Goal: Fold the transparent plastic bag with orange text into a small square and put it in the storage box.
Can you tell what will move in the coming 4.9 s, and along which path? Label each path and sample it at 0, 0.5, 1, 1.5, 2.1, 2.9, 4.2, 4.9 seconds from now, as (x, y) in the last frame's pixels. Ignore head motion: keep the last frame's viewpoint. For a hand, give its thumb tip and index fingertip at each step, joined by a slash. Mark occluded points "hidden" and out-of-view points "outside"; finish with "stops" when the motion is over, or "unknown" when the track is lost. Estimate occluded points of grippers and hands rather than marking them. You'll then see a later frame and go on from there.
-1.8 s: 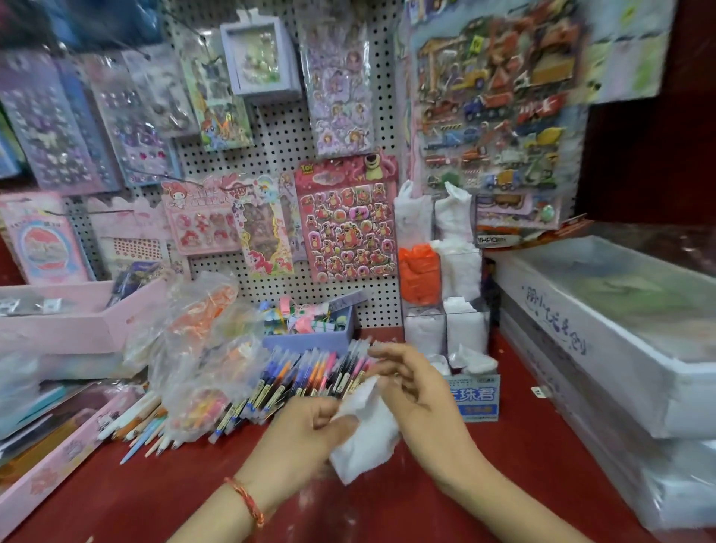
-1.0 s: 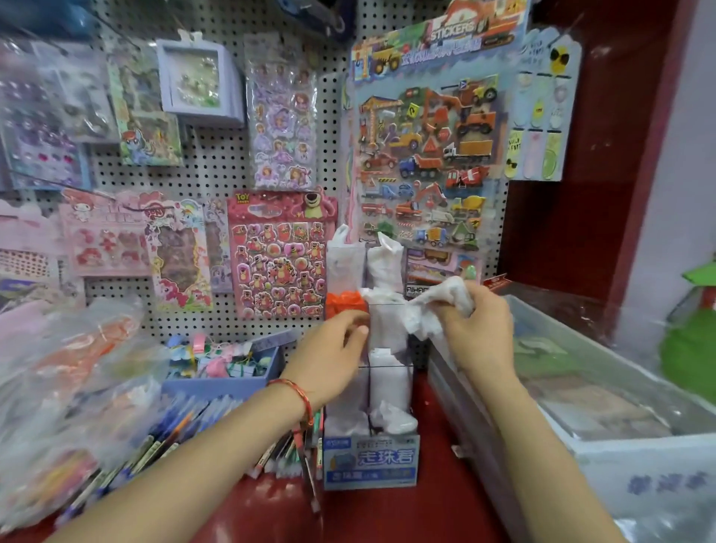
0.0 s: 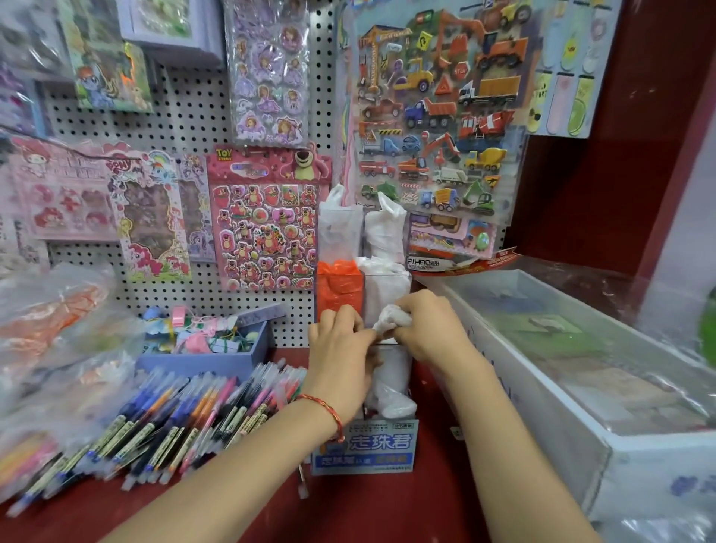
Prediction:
white plastic bag: (390, 321) (393, 321) (393, 327) (375, 339) stops
transparent plastic bag with orange text: (56, 358) (56, 358) (56, 358) (56, 358) (26, 372) (114, 425) outside outside
left hand: (376, 370)/(375, 351) (378, 321)/(386, 309) (371, 313)/(381, 301) outside/(31, 451) outside outside outside outside
right hand: (395, 327)/(396, 332) (400, 320)/(401, 320) (408, 326)/(397, 328) (168, 403)/(157, 376) outside (89, 414)/(139, 359) outside outside

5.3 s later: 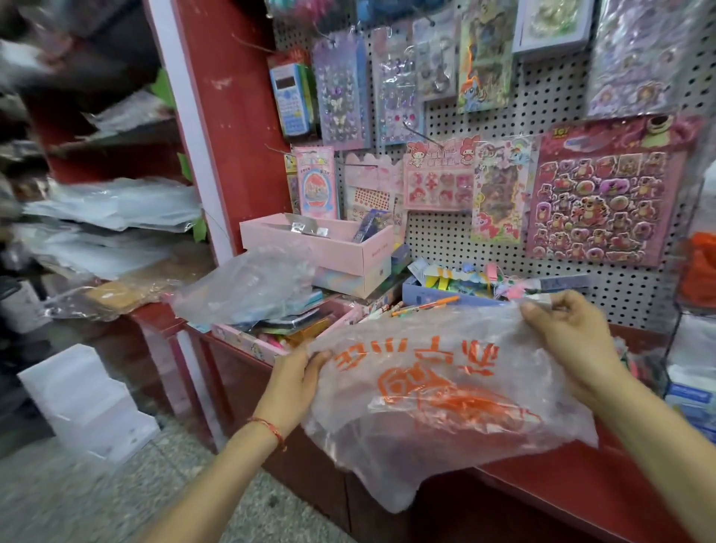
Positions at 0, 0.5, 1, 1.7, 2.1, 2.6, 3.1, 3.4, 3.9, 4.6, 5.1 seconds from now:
transparent plastic bag with orange text: (436, 397) (461, 442) (441, 384) (425, 390) (416, 409) (403, 413) (423, 405) (455, 367) (466, 372) (482, 378) (490, 389)
left hand: (323, 350)/(335, 344) (469, 332)/(453, 348) (422, 271)/(420, 290) (294, 280)/(299, 295) (335, 260)/(345, 270) (347, 223)/(349, 236) (307, 254)/(312, 279) (342, 325)/(341, 342) (368, 398)/(369, 413) (341, 393)/(338, 417) (380, 430)/(402, 386)
right hand: (519, 302)/(540, 310) (450, 313)/(461, 317) (572, 340)/(560, 366) (671, 337)/(643, 349) (487, 320)/(478, 314) (395, 339)/(404, 348) (563, 396)/(575, 404) (546, 276)/(552, 280) (537, 363)/(550, 339) (663, 417)/(675, 390) (452, 479)/(447, 459)

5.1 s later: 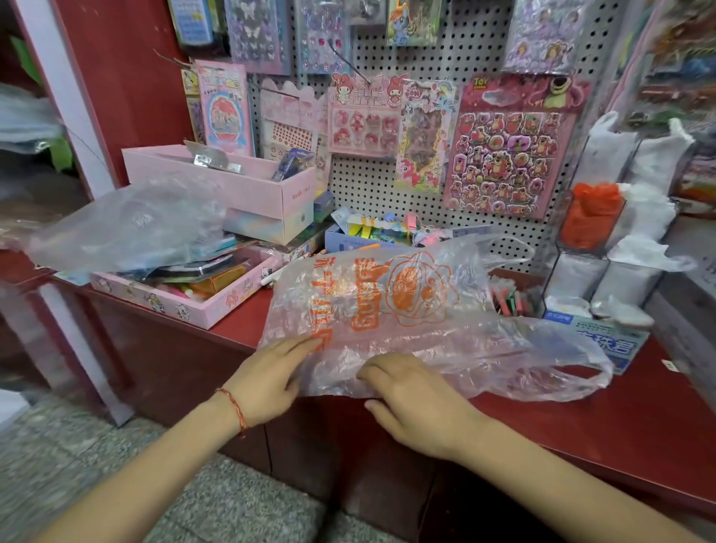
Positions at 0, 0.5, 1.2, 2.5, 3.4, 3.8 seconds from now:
transparent plastic bag with orange text: (408, 322) (397, 314) (399, 318) (389, 322) (394, 340) (360, 319)
left hand: (302, 373)/(324, 329) (299, 357)/(317, 315) (273, 361)/(310, 325) (263, 401)/(324, 341) (267, 338)/(263, 364) (254, 312)/(267, 332)
right hand: (371, 407)/(367, 390) (409, 382)/(393, 360) (426, 431)/(418, 362) (436, 385)/(423, 351) (477, 368)/(489, 356) (469, 245)/(475, 234)

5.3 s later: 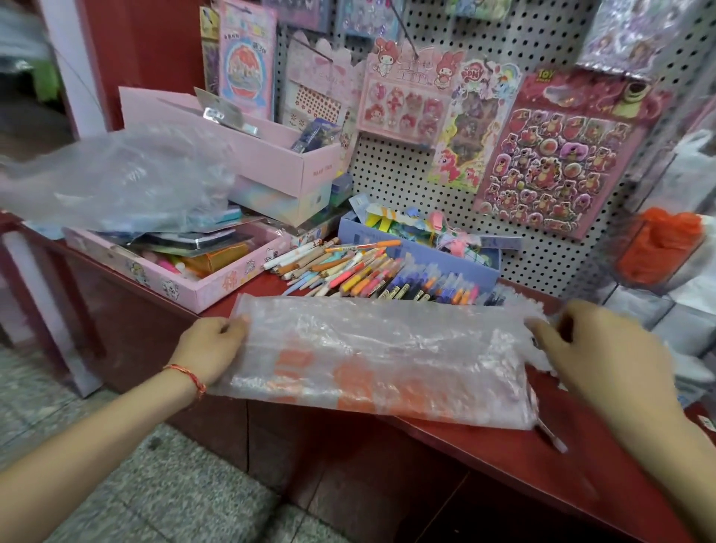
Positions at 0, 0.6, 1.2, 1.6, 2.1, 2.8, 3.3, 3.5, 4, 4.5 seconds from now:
transparent plastic bag with orange text: (380, 360) (402, 374) (404, 366) (396, 364) (384, 372) (381, 358) (363, 348) (370, 346) (378, 351) (377, 352)
left hand: (241, 316)/(236, 347) (255, 336)/(254, 348) (240, 325)/(239, 356) (242, 321)/(237, 341) (242, 329)/(233, 337) (225, 386)/(262, 373) (235, 323)/(224, 353) (240, 306)/(229, 326) (376, 376)/(353, 355) (267, 434)/(282, 352)
right hand: (524, 317)/(560, 345) (306, 346)/(319, 316) (312, 316)/(328, 319) (298, 366)/(301, 322) (407, 368)/(418, 328) (421, 413)/(399, 369) (448, 344)/(481, 364) (456, 338)/(476, 358) (455, 350)/(456, 345) (465, 340)/(453, 311)

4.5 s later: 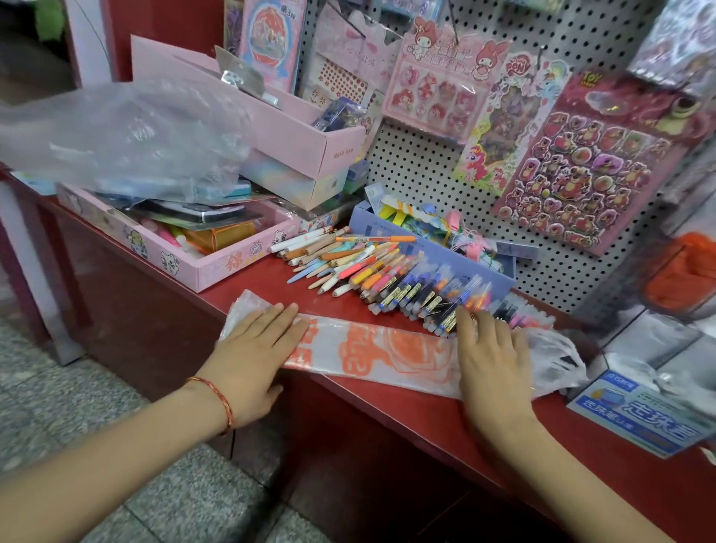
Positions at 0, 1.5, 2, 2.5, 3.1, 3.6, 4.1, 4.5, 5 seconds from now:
transparent plastic bag with orange text: (386, 353) hidden hidden (402, 366) (383, 367) (385, 365) (384, 376) (395, 357) (395, 355)

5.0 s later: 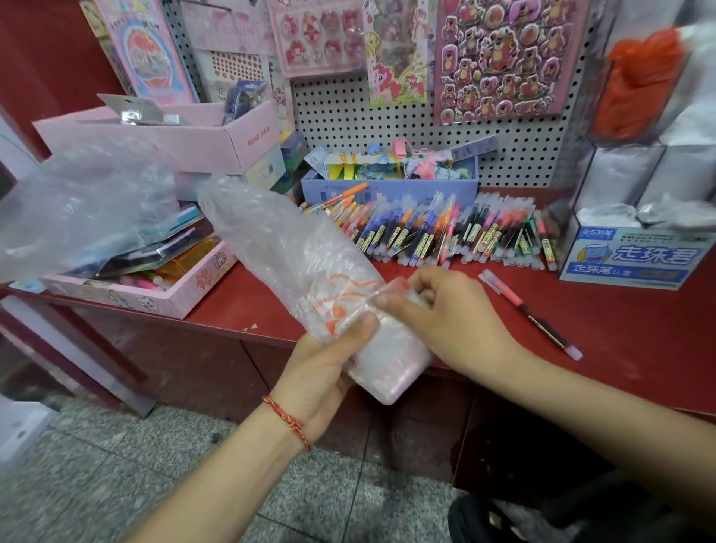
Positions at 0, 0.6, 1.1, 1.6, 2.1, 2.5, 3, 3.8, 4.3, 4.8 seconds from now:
transparent plastic bag with orange text: (341, 302) (347, 333) (364, 315) (359, 323) (345, 343) (383, 348) (449, 322) (574, 247) outside outside
left hand: (378, 317)/(394, 295) (364, 333)/(386, 322) (340, 342)/(358, 313) (353, 315)/(376, 303) (372, 346)/(392, 336) (354, 297)/(409, 310) (455, 316)/(452, 285) (575, 255)/(566, 243) (715, 217)/(697, 178) (669, 247)/(673, 237)
right hand: (373, 292)/(405, 306) (433, 358)/(367, 314) (372, 326)/(388, 322) (408, 295)/(398, 268) (388, 357)/(358, 361) (386, 326)/(391, 303) (456, 313)/(450, 296) (612, 213)/(609, 211) outside outside

